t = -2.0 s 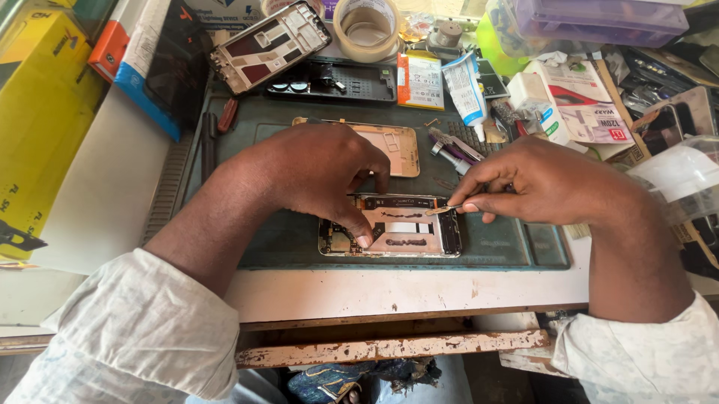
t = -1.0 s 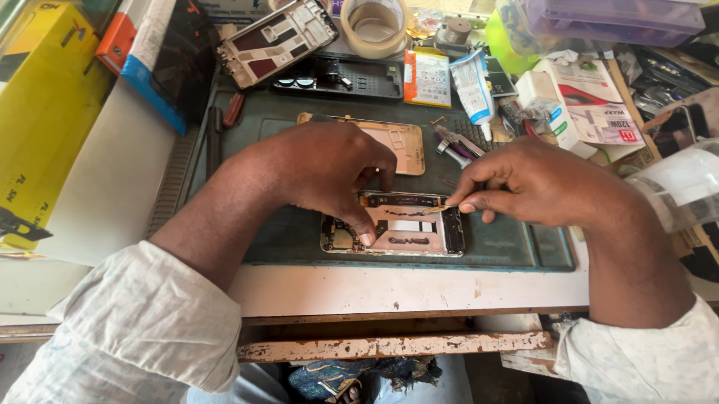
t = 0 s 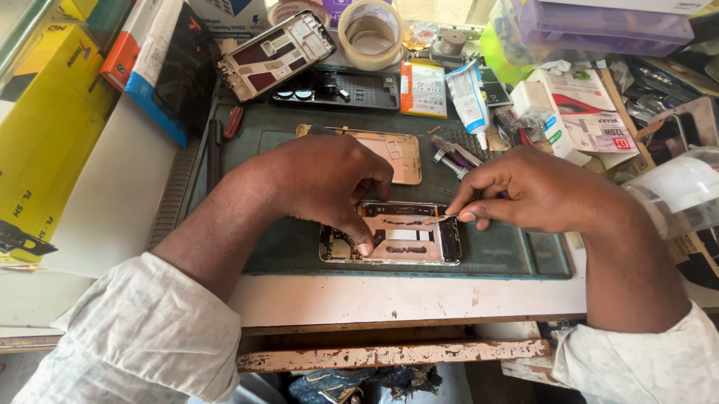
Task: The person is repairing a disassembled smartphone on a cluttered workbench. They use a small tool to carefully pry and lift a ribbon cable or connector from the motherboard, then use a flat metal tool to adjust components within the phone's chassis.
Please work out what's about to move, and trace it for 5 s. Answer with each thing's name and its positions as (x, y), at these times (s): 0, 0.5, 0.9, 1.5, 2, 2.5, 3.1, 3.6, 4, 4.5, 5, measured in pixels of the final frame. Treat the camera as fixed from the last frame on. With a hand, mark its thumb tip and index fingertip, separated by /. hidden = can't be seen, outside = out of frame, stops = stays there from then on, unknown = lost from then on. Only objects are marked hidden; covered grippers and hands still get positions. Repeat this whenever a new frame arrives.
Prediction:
thin metal scraper tool: (445, 217) (446, 215) (442, 217) (439, 217) (508, 159) (462, 118) (447, 202) (451, 216) (439, 217) (449, 215) (449, 215)
right hand: (464, 216)/(449, 209) (459, 215)/(447, 210) (457, 219)/(446, 208) (451, 219)/(442, 208) (526, 133)/(489, 154) (489, 153)/(477, 94) (471, 209)/(449, 201) (479, 222)/(465, 211) (455, 225)/(445, 214) (467, 220)/(453, 211) (470, 221)/(456, 210)

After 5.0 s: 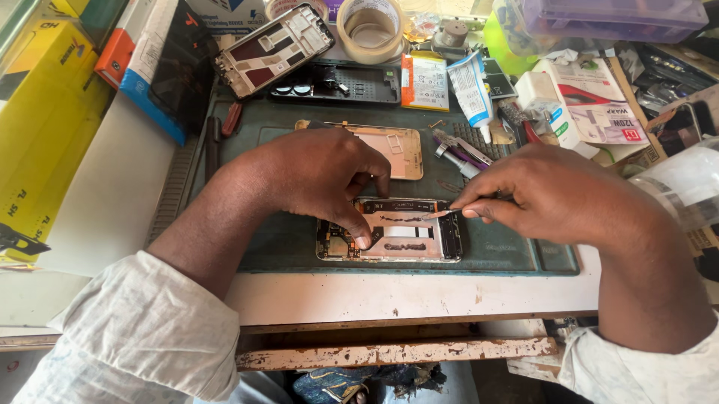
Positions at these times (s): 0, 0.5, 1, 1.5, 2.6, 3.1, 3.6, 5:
thin metal scraper tool: (448, 211) (444, 212) (448, 213) (443, 215) (443, 211) (445, 214) (443, 214) (424, 217)
right hand: (469, 217)/(455, 205) (463, 218)/(449, 205) (468, 219)/(454, 207) (457, 221)/(448, 210) (462, 219)/(456, 211) (475, 224)/(468, 216) (459, 224)/(452, 211) (443, 224)/(435, 214)

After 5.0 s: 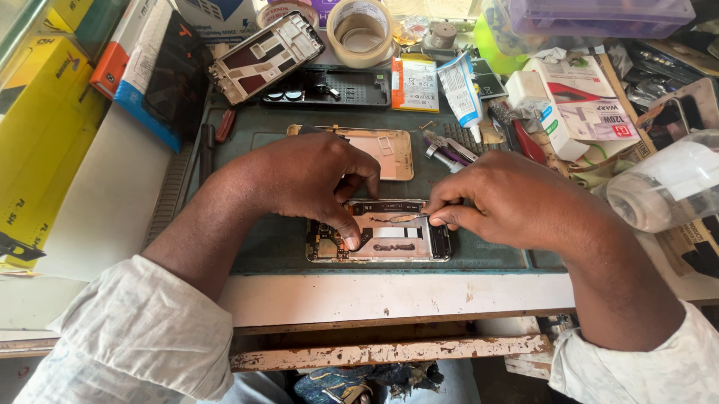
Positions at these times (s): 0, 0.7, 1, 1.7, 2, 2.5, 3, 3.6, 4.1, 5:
thin metal scraper tool: (416, 217) (406, 216) (398, 218) stops
right hand: (434, 223)/(426, 213) (425, 220)/(418, 212) (412, 223)/(413, 216) (408, 226)/(416, 216) (414, 227)/(422, 216) (412, 224)/(417, 216) stops

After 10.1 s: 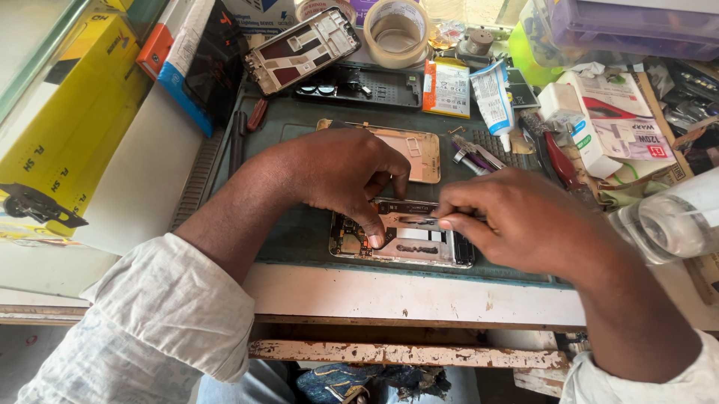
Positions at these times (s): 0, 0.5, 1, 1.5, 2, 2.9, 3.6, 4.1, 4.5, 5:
right hand: (443, 226)/(439, 215) (441, 225)/(435, 215) (441, 228)/(445, 217) (448, 230)/(451, 219) (444, 230)/(445, 218) (427, 234)/(433, 223) (436, 235)/(440, 224) (428, 232)/(434, 222) stops

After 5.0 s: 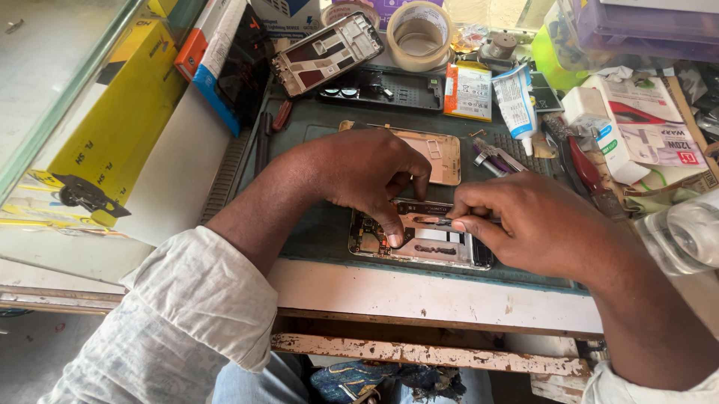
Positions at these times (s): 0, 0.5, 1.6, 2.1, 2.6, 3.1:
thin metal scraper tool: (443, 221) (443, 221) (438, 219) (442, 221) (444, 219) (459, 198)
left hand: (390, 246)/(413, 200) (391, 245)/(413, 198) (390, 244)/(412, 199) (391, 242)/(412, 198) (393, 244)/(413, 196) (411, 231)/(423, 190)
right hand: (451, 228)/(456, 220) (451, 224)/(458, 214) (448, 226)/(455, 216) (451, 226)/(454, 216) (450, 224)/(458, 217) (467, 210)/(474, 196)

